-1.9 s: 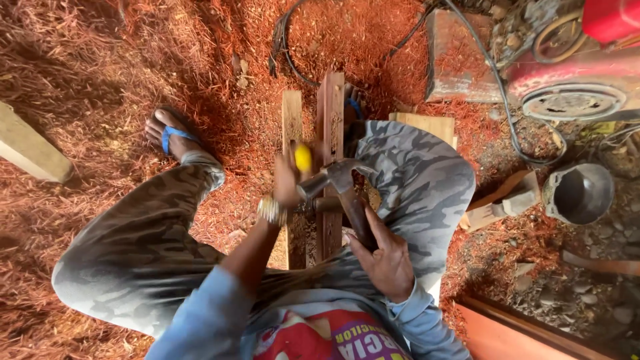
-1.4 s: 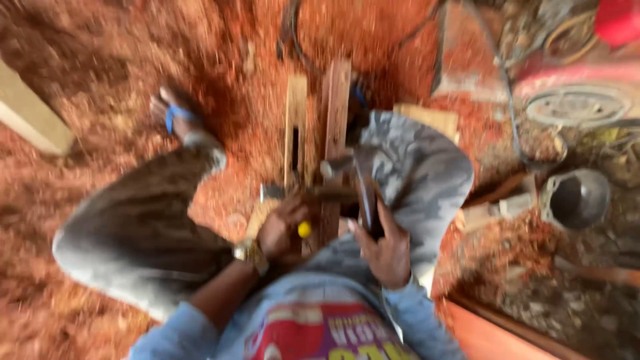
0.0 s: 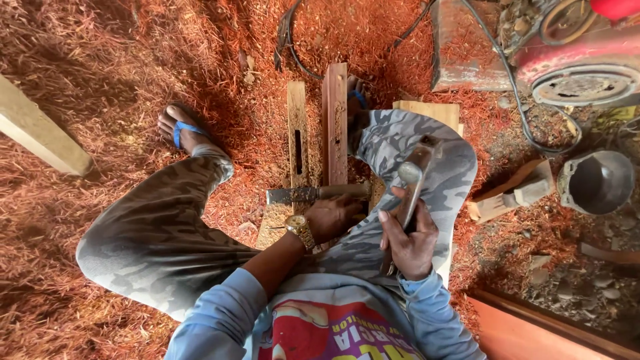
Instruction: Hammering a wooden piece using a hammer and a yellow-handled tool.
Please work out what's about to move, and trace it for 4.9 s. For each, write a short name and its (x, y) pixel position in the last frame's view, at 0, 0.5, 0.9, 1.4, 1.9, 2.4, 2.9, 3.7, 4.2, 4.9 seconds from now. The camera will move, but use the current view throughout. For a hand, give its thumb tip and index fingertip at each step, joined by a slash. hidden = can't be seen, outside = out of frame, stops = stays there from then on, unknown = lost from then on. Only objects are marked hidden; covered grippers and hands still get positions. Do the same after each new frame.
claw hammer: (408, 195) (408, 199) (400, 195) (393, 196) (386, 191) (377, 185) (350, 149) (335, 153) (339, 141) (331, 150)
wooden-handled wide chisel: (320, 192) (349, 180) (327, 109) (319, 105) (320, 126) (316, 133) (314, 136) (305, 144) (300, 132) (300, 141)
left hand: (352, 223)/(363, 204) (350, 179)/(365, 163) (344, 122)/(336, 89) (346, 117)/(328, 81) (349, 136)/(344, 115) (341, 144)/(336, 124) (311, 105)/(322, 111) (325, 137)/(329, 132) (323, 151)/(324, 116) (316, 153)/(313, 121)
right hand: (385, 211)/(394, 191) (383, 214)/(394, 193) (376, 218)/(387, 193) (372, 219)/(383, 193) (367, 219)/(378, 196) (360, 217)/(373, 190) (349, 184)/(367, 152) (345, 183)/(360, 143) (341, 175)/(359, 135) (344, 178)/(365, 144)

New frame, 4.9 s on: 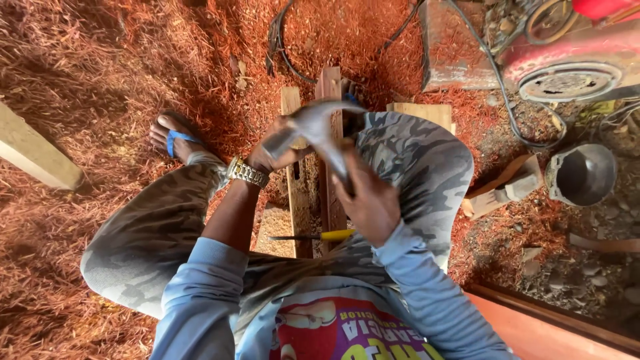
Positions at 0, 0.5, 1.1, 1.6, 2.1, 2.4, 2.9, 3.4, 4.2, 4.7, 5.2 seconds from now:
claw hammer: (331, 152) (326, 153) (336, 131) (352, 158) (362, 166) (355, 158) (338, 163) (327, 165) (360, 162) (365, 179) (394, 175)
wooden-handled wide chisel: (298, 144) (297, 145) (301, 138) (304, 114) (306, 133) (310, 151) (304, 157) (299, 157) (313, 124) (304, 134) (302, 148)
left hand: (313, 155)/(309, 122) (285, 129)/(290, 130) (320, 155)/(319, 137) (317, 120)/(320, 113) (301, 121)/(314, 117) (309, 123)/(319, 126) (299, 136)/(308, 134) (306, 132)/(317, 126) (320, 107)/(323, 105) (297, 115)/(312, 118) (288, 122)/(311, 139)
right hand: (344, 179)/(365, 145) (338, 177)/(352, 145) (340, 176)/(354, 138) (352, 184)/(367, 146) (360, 200)/(380, 159) (356, 186)/(377, 148) (350, 187)/(363, 154) (338, 195)/(346, 162) (351, 194)/(369, 163) (356, 210)/(378, 171) (366, 212)/(409, 169)

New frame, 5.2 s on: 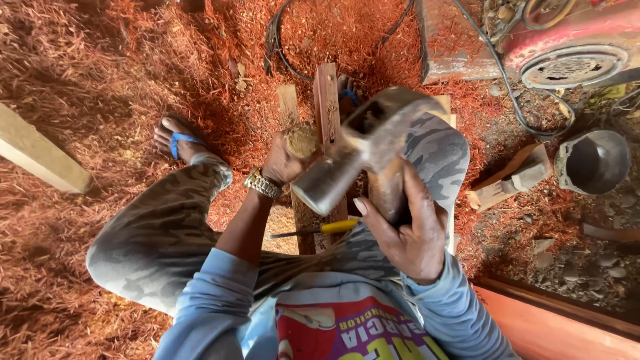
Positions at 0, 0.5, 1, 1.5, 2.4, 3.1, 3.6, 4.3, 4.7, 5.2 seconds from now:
claw hammer: (384, 165) (351, 161) (357, 168) (365, 178) (355, 178) (357, 167) (366, 169) (380, 167) (368, 163) (352, 163)
wooden-handled wide chisel: (301, 146) (297, 146) (293, 146) (298, 152) (299, 168) (296, 146) (322, 189) (312, 150) (311, 153) (305, 150)
left hand: (286, 120)/(310, 137) (299, 134)/(313, 136) (290, 127)/(311, 130) (312, 161)/(317, 149) (314, 158)/(315, 157) (315, 152)/(314, 139) (324, 169)/(328, 161) (333, 171)/(323, 135) (331, 176)/(328, 153) (316, 161)/(320, 144)
right hand: (359, 203)/(397, 159) (344, 203)/(370, 157) (345, 200)/(370, 157) (347, 200)/(374, 160) (352, 209)/(367, 174) (350, 201)/(367, 162) (355, 199)/(370, 162) (366, 207)/(388, 163) (361, 202)/(386, 154) (352, 200)/(367, 156)

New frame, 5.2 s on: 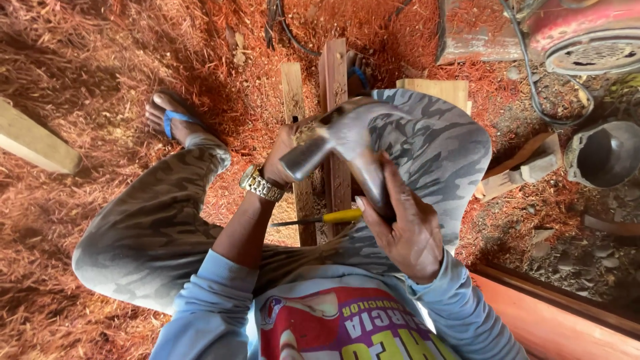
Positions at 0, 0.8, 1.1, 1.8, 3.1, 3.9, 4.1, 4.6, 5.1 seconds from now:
claw hammer: (363, 163) (332, 177) (336, 186) (496, 158) (469, 163) (387, 180) (369, 182) (346, 182) (337, 176)
wooden-handled wide chisel: (309, 140) (301, 165) (305, 169) (302, 163) (280, 141) (291, 160) (291, 158) stops
left hand: (320, 152)/(325, 133) (284, 144)/(317, 143) (297, 143)/(315, 140) (319, 180)/(320, 142) (308, 140)/(265, 113) (321, 162)/(310, 147) (318, 166)/(309, 145) (319, 167)/(309, 139) (322, 171)/(312, 148)
right hand: (360, 202)/(380, 157) (348, 213)/(359, 171) (354, 213)/(371, 178) (462, 182)/(474, 170) (443, 187)/(458, 179) (379, 214)/(396, 187) (368, 217)/(385, 186) (354, 217)/(368, 180) (349, 213)/(362, 173)

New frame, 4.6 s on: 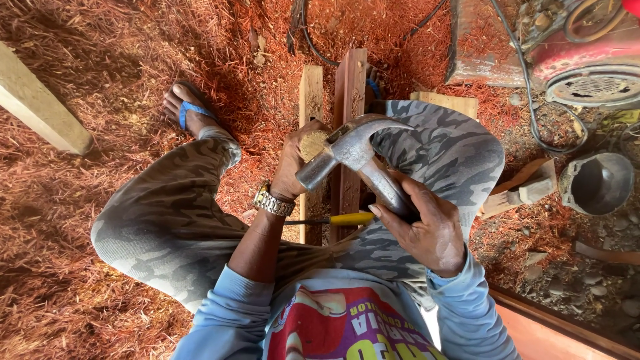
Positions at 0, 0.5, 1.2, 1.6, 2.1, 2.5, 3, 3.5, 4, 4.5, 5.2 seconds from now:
claw hammer: (372, 172) (363, 166) (378, 169) (386, 169) (377, 169) (366, 165) (387, 187) (390, 176) (368, 166) (356, 162) (360, 164)
wooden-handled wide chisel: (312, 149) (313, 149) (290, 131) (307, 145) (314, 147) (325, 162) (302, 148) (307, 147) (311, 145) (320, 158) (323, 158)
left hand: (338, 160)/(330, 131) (338, 166)/(331, 142) (310, 132)/(305, 116) (332, 156)/(317, 121) (336, 158)/(328, 127) (340, 164)/(335, 139) (316, 145)/(318, 132) (332, 168)/(318, 126) (323, 149)/(321, 124) (314, 153)/(324, 129) (332, 165)/(335, 150)
right hand: (377, 208)/(395, 172) (372, 204)/(389, 164) (383, 209)/(400, 166) (387, 207)/(408, 165) (380, 207)/(401, 166) (373, 200)/(389, 159) (379, 211)/(412, 164) (382, 209)/(411, 164) (371, 204)/(393, 159) (364, 198)/(379, 157) (369, 207)/(388, 163)

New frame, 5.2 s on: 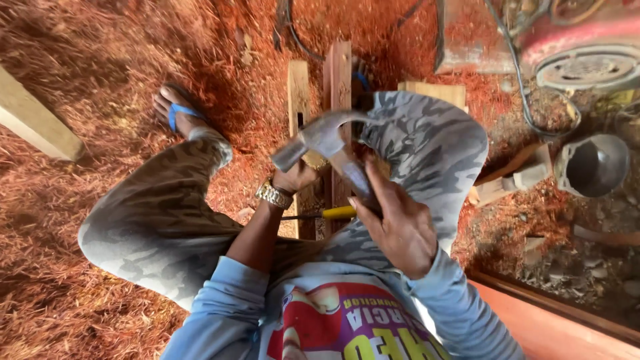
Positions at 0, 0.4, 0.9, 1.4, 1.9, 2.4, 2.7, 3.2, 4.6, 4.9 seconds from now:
claw hammer: (345, 164) (332, 178) (342, 168) (383, 169) (389, 162) (383, 161) (379, 160) (367, 154) (356, 126) (348, 125)
wooden-handled wide chisel: (314, 161) (309, 169) (307, 126) (291, 187) (297, 117) (299, 110) (300, 109) (304, 111) (321, 116) (314, 118)
left hand: (323, 168)/(326, 153) (319, 162)/(321, 139) (317, 109)/(317, 107) (292, 175)/(299, 168) (313, 116)/(312, 103) (283, 94)/(304, 87) (309, 105)/(309, 90) (315, 115)/(311, 95) (330, 116)/(322, 110) (323, 127)/(320, 104)
right hand: (356, 206)/(372, 162) (343, 209)/(357, 167) (349, 203)/(365, 165) (372, 203)/(390, 167) (373, 202)/(395, 161) (372, 202)/(395, 160) (370, 202)/(391, 160) (364, 195)/(384, 151) (353, 171)/(371, 129) (357, 173)/(377, 128)

